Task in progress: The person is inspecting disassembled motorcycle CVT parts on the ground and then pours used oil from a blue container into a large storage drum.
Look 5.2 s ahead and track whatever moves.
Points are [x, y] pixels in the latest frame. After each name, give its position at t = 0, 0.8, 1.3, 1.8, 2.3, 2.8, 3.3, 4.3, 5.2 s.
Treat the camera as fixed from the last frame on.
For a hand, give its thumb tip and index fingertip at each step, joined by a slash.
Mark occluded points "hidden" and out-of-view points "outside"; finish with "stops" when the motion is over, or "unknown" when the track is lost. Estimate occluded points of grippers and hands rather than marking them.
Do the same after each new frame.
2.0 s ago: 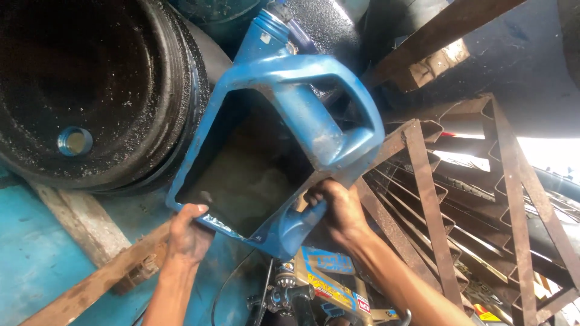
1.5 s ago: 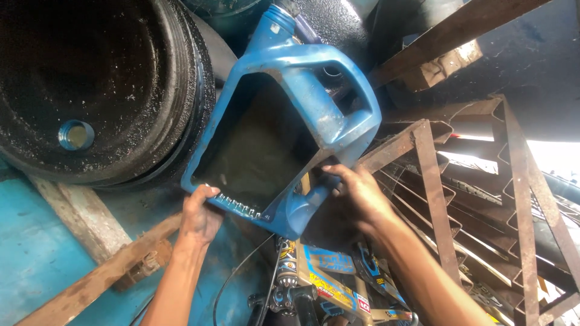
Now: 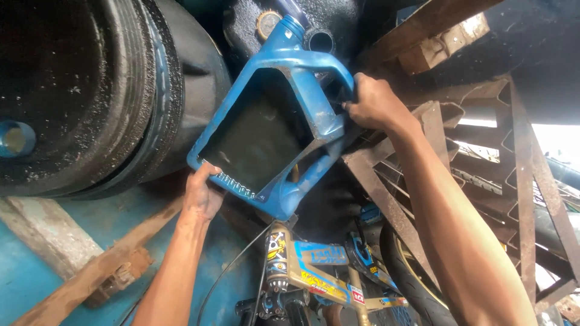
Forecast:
blue cut-open oil container: [270, 131] [276, 132] [279, 129] [281, 132] [280, 134] [279, 135] stops
left hand: [222, 168]/[220, 158] [229, 160]/[223, 154] [231, 155]/[223, 150] [231, 155]/[223, 149] [229, 155]/[220, 151] [227, 158]/[218, 153] stops
right hand: [344, 107]/[347, 90] [350, 110]/[352, 87] [357, 113]/[358, 92] [357, 112]/[359, 96] [356, 116]/[358, 105] [354, 116]/[357, 105] [353, 119]/[357, 108] stops

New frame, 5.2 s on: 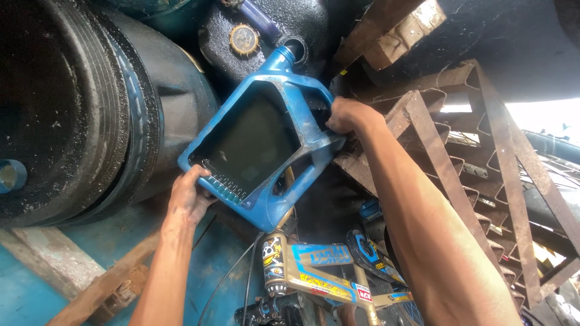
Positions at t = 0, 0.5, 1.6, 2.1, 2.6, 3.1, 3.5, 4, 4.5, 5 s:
left hand: [212, 171]/[204, 166] [210, 174]/[202, 169] [208, 170]/[193, 165] [207, 167]/[191, 164] [207, 164]/[188, 163] [207, 162]/[185, 160] [206, 161]/[184, 159] [206, 160]/[179, 160] [205, 158]/[178, 159] [204, 151]/[181, 158]
right hand: [331, 118]/[337, 109] [332, 119]/[337, 112] [330, 121]/[335, 114] [330, 122]/[336, 117] [329, 123]/[335, 118] [328, 123]/[334, 121] [330, 122]/[335, 121] [329, 123]/[334, 122] stops

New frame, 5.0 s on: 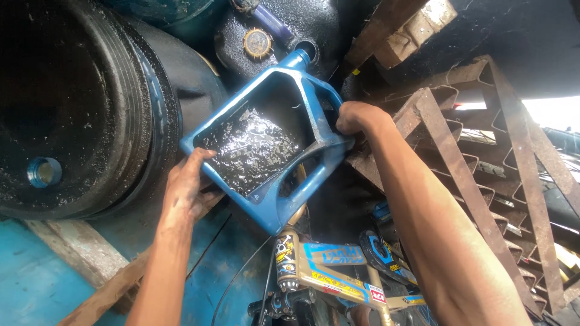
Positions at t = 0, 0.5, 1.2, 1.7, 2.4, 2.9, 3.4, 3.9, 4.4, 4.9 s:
blue cut-open oil container: [269, 141] [271, 134] [272, 130] [265, 121] [275, 88] [280, 133] [280, 136] [285, 156] [333, 244] outside
small blue screw cap: [43, 172] [43, 172] [43, 172] [43, 172] [43, 172] [43, 172] [43, 172] [43, 172] [48, 159] [29, 215]
left hand: [219, 151]/[198, 158] [221, 134]/[203, 148] [215, 117]/[190, 142] [222, 61]/[181, 77] outside [228, 141]/[196, 138] [233, 193]/[215, 167] [199, 221]/[208, 216] [61, 155]/[43, 139] [59, 199]/[37, 193]
right hand: [340, 122]/[345, 126] [343, 116]/[347, 120] [344, 115]/[347, 118] [343, 113]/[346, 117] [332, 108]/[340, 113] [351, 100]/[353, 102] [353, 82]/[365, 80] [349, 149]/[346, 155] [449, 229]/[439, 227] outside

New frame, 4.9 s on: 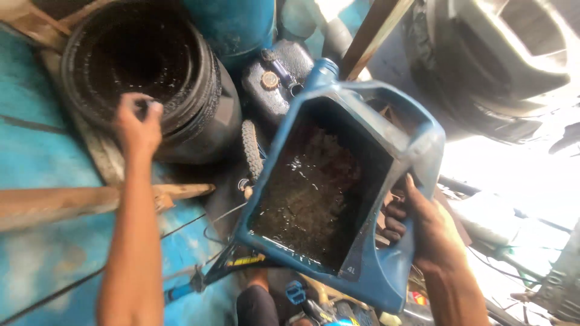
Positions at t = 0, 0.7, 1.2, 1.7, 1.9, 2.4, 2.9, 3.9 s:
blue cut-open oil container: [340, 190] outside outside outside outside outside outside outside
small blue screw cap: [142, 108] [398, 292] outside outside outside outside outside outside
left hand: [157, 107]/[151, 98] [402, 294]/[394, 254] outside outside outside outside outside outside
right hand: [405, 177]/[399, 200] outside outside outside outside outside outside outside

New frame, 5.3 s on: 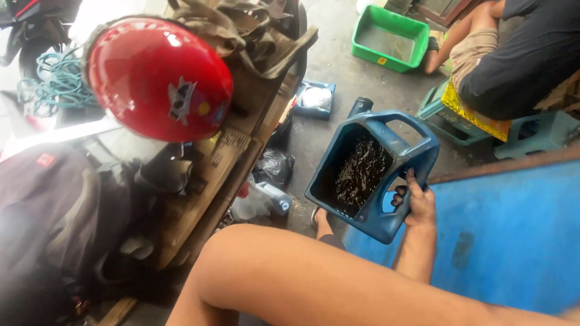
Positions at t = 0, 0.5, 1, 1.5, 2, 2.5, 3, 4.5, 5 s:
blue cut-open oil container: [370, 172] [414, 93] [399, 3] outside outside outside outside outside outside
small blue screw cap: [363, 104] [405, 35] outside outside outside outside outside outside outside
right hand: [408, 170]/[407, 180] [454, 81]/[455, 94] [455, 12]/[453, 25] outside outside outside outside outside outside

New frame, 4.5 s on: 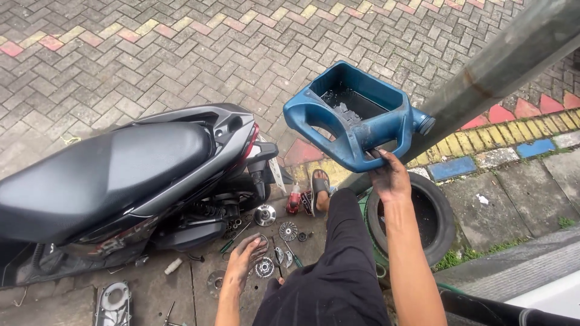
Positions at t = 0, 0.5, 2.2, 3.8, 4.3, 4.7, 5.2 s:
blue cut-open oil container: [353, 116] [360, 31] outside outside hidden hidden hidden
small blue screw cap: [425, 124] [411, 34] outside hidden hidden hidden hidden
left hand: [259, 238]/[261, 234] [307, 126]/[308, 129] unknown
right hand: [381, 151]/[381, 151] [383, 58]/[384, 59] outside outside outside [331, 34]/[330, 38] [303, 49]/[303, 52]

